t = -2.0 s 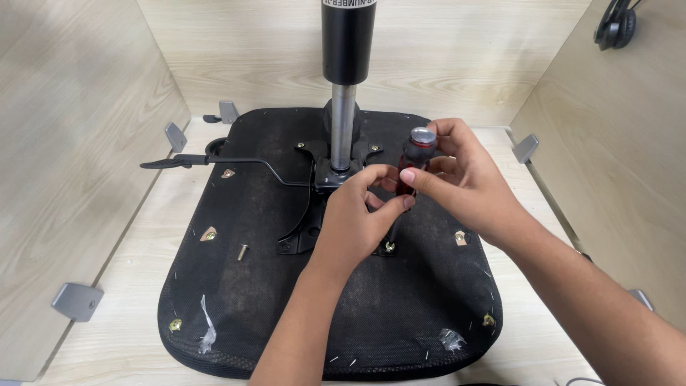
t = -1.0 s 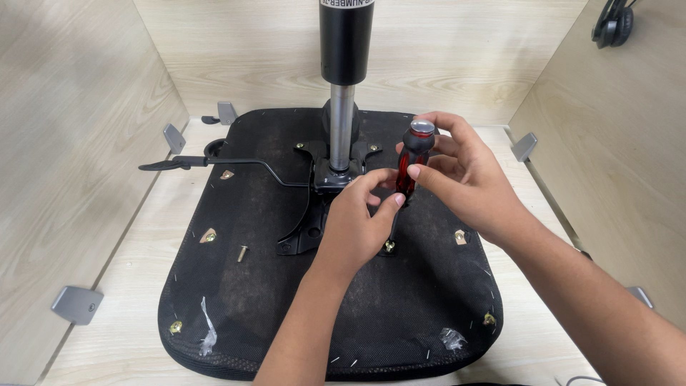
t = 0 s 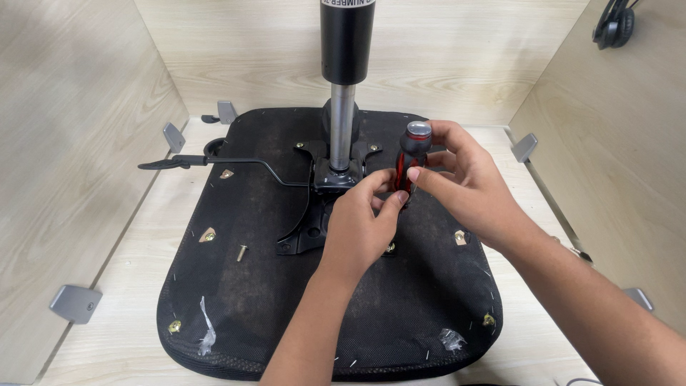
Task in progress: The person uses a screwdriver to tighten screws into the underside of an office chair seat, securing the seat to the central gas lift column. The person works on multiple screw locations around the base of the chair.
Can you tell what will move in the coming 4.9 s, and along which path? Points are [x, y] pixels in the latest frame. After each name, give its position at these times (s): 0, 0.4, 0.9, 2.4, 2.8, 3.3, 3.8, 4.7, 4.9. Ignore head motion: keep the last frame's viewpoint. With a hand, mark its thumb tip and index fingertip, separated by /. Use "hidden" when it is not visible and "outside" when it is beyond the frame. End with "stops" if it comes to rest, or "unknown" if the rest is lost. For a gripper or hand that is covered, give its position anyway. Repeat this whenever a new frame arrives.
red and black screwdriver: [407, 172] [409, 174] [406, 172] [413, 178] [409, 176] [406, 173] [405, 172] [421, 171] [437, 170]
left hand: [402, 197]/[399, 181] [410, 196]/[402, 179] [401, 188]/[399, 170] [401, 189]/[408, 174] [399, 195]/[399, 163] [396, 192]/[394, 169] [398, 191]/[391, 163] [366, 250]/[374, 224] [382, 260]/[382, 237]
right hand: [412, 174]/[411, 136] [406, 174]/[418, 142] [410, 173]/[409, 145] [406, 177]/[413, 153] [414, 173]/[420, 131] [397, 186]/[399, 134] [415, 173]/[415, 115] [432, 165]/[435, 102] [457, 150]/[477, 101]

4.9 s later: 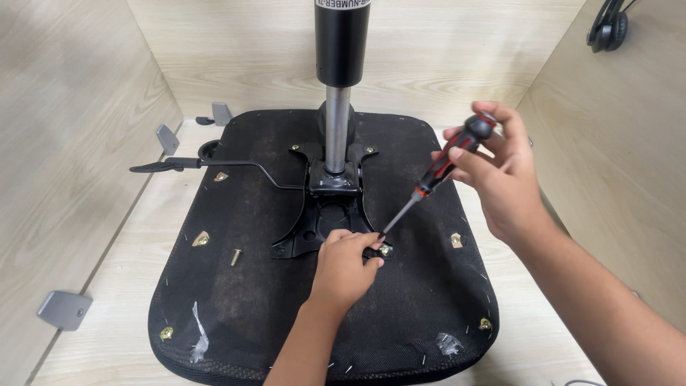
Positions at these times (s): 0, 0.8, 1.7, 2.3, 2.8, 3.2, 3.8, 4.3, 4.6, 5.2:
red and black screwdriver: [437, 174] [464, 184] [457, 189] [430, 199] [397, 211] [393, 214] [418, 201] [458, 168] [464, 164] [470, 174]
brass screw: [384, 250] [388, 249] [367, 239] [283, 250] [235, 258] [244, 257] [252, 256] [231, 256] stops
left hand: [382, 264]/[381, 240] [391, 249]/[390, 246] [371, 243]/[371, 237] [287, 253]/[280, 241] [233, 265]/[233, 258] [238, 264]/[239, 257] [255, 258]/[237, 233] [330, 224]/[307, 199] [344, 213]/[314, 190] [379, 255]/[331, 223]
right hand: [457, 154]/[477, 106] [491, 171]/[515, 158] [486, 175]/[508, 161] [461, 182]/[480, 172] [432, 196]/[439, 192] [432, 200]/[440, 197] [456, 188]/[472, 179] [491, 149]/[500, 149] [498, 144]/[508, 142] [503, 154]/[514, 150]

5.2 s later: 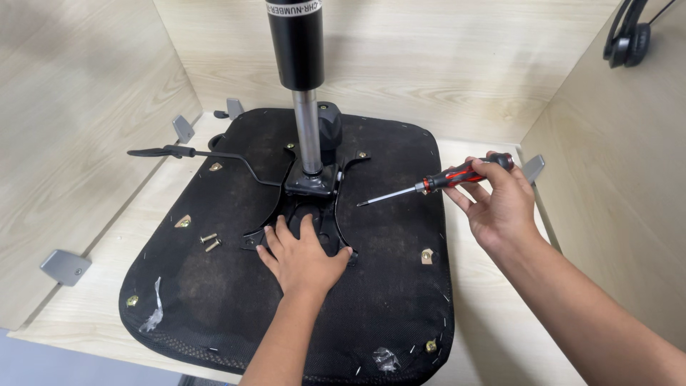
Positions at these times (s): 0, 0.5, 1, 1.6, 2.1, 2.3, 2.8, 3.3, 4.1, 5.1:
red and black screwdriver: [442, 181] [446, 181] [452, 179] [446, 168] [454, 144] [456, 127] [442, 117] [433, 112] [409, 113] [402, 107]
left hand: [348, 255]/[306, 219] [361, 239]/[313, 217] [354, 241]/[320, 214] [343, 260]/[317, 223] [340, 230]/[314, 219] [345, 211]/[339, 218] [347, 204]/[342, 188] [349, 199]/[341, 187] [358, 195]/[349, 186] [397, 125]/[391, 112]
right hand: [475, 163]/[488, 160] [480, 164]/[492, 161] [489, 162]/[499, 157] [481, 150]/[493, 144] [487, 125]/[502, 115] [487, 108]/[506, 90] [459, 100]/[478, 76] [446, 97]/[464, 69] [415, 109]/[418, 70] [406, 116]/[399, 80]

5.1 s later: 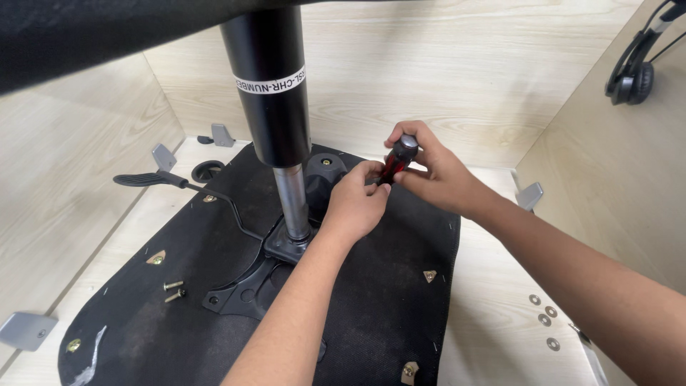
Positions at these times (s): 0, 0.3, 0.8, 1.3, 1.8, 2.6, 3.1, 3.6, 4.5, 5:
red and black screwdriver: [393, 165] [395, 166] [392, 166] [390, 166] [390, 162] [386, 169] [385, 161] [388, 162] [379, 157] [376, 160]
left hand: [387, 184]/[381, 166] [383, 183]/[385, 167] [373, 180]/[380, 166] [372, 166]/[381, 153] [369, 169]/[381, 156] [384, 182]/[359, 151] [386, 180]/[359, 155] [383, 173]/[374, 132] [383, 172]/[382, 147] [383, 177]/[369, 148]
right hand: [397, 177]/[390, 140] [386, 164]/[391, 138] [390, 166]/[390, 138] [387, 165]/[384, 133] [392, 155]/[387, 129] [390, 172]/[375, 158] [375, 163]/[378, 138] [387, 166]/[374, 136] [385, 170]/[371, 138] [375, 169]/[384, 142]

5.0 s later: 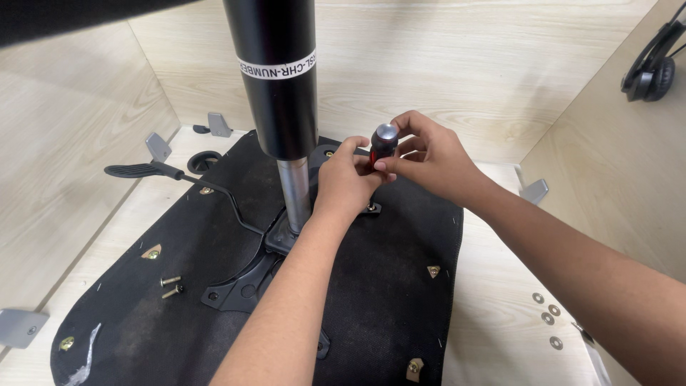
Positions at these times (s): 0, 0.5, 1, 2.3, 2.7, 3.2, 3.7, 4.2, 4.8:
left hand: [386, 174]/[370, 143] [386, 170]/[381, 134] [383, 168]/[381, 123] [389, 170]/[379, 138] [384, 165]/[383, 138] [395, 172]/[384, 143] [386, 166]/[379, 143] [394, 170]/[381, 150] [386, 164]/[382, 134]
right hand: [378, 166]/[387, 138] [380, 169]/[384, 132] [388, 160]/[382, 132] [380, 160]/[391, 128] [387, 155]/[398, 127] [377, 159]/[398, 126] [386, 157]/[393, 124] [375, 166]/[392, 133] [387, 156]/[392, 115]

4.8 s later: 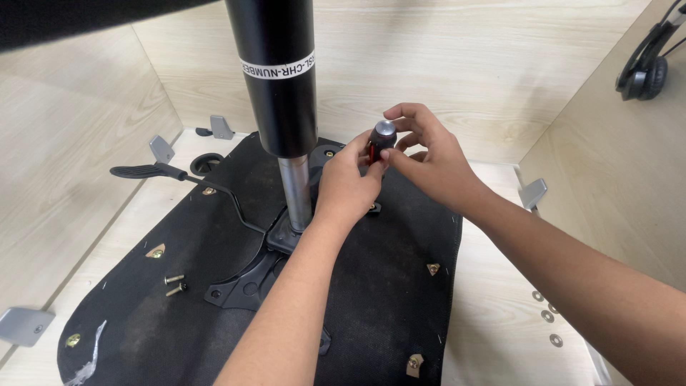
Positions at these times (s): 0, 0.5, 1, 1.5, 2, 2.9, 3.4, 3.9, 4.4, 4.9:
left hand: [384, 163]/[379, 134] [396, 168]/[382, 148] [380, 170]/[379, 128] [393, 177]/[373, 136] [388, 174]/[379, 127] [393, 172]/[375, 145] [379, 159]/[374, 132] [388, 167]/[376, 141] [382, 153]/[373, 130] [389, 164]/[380, 141]
right hand: [384, 155]/[389, 116] [375, 164]/[392, 133] [385, 158]/[392, 126] [371, 169]/[391, 141] [374, 165]/[389, 134] [376, 163]/[389, 140] [383, 150]/[380, 120] [374, 156]/[387, 135] [381, 150]/[382, 115] [374, 154]/[389, 130]

